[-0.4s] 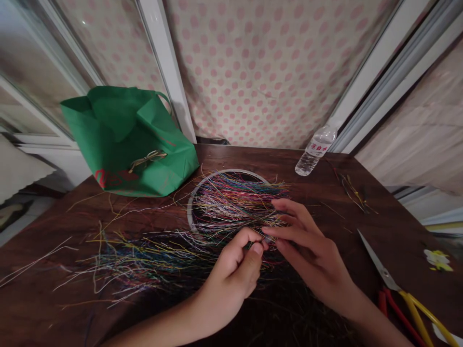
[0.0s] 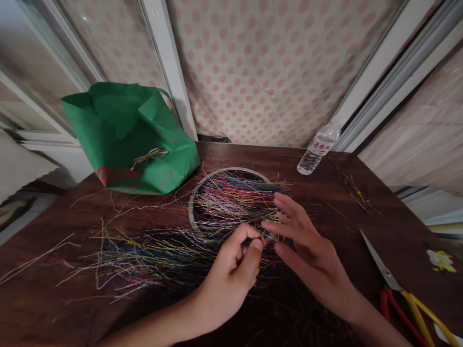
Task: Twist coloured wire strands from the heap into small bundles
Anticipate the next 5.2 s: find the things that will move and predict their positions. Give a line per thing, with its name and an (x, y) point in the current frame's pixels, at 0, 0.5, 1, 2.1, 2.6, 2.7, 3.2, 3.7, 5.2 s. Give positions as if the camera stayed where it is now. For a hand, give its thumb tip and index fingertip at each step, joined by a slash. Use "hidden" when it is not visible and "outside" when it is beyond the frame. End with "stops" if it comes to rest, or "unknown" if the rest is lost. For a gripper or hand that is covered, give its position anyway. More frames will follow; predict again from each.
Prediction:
small bunch of coloured wire strands: (263, 239) (264, 240) (268, 237) (267, 237) (263, 241) (263, 242) (261, 240) (261, 243) (292, 248)
left hand: (261, 239)/(262, 250) (263, 244)/(266, 252) (264, 245)/(263, 256) (259, 244)/(262, 255) (258, 243)/(263, 253) (259, 243)/(264, 252) (258, 243)/(258, 259) (261, 248)/(259, 265) (278, 260)/(265, 275)
right hand: (277, 245)/(265, 226) (274, 248)/(268, 240) (296, 239)/(296, 208) (288, 244)/(280, 218) (274, 253)/(261, 237) (275, 255)/(260, 238) (275, 258)/(264, 233) (277, 263)/(264, 243) (336, 215)/(331, 218)

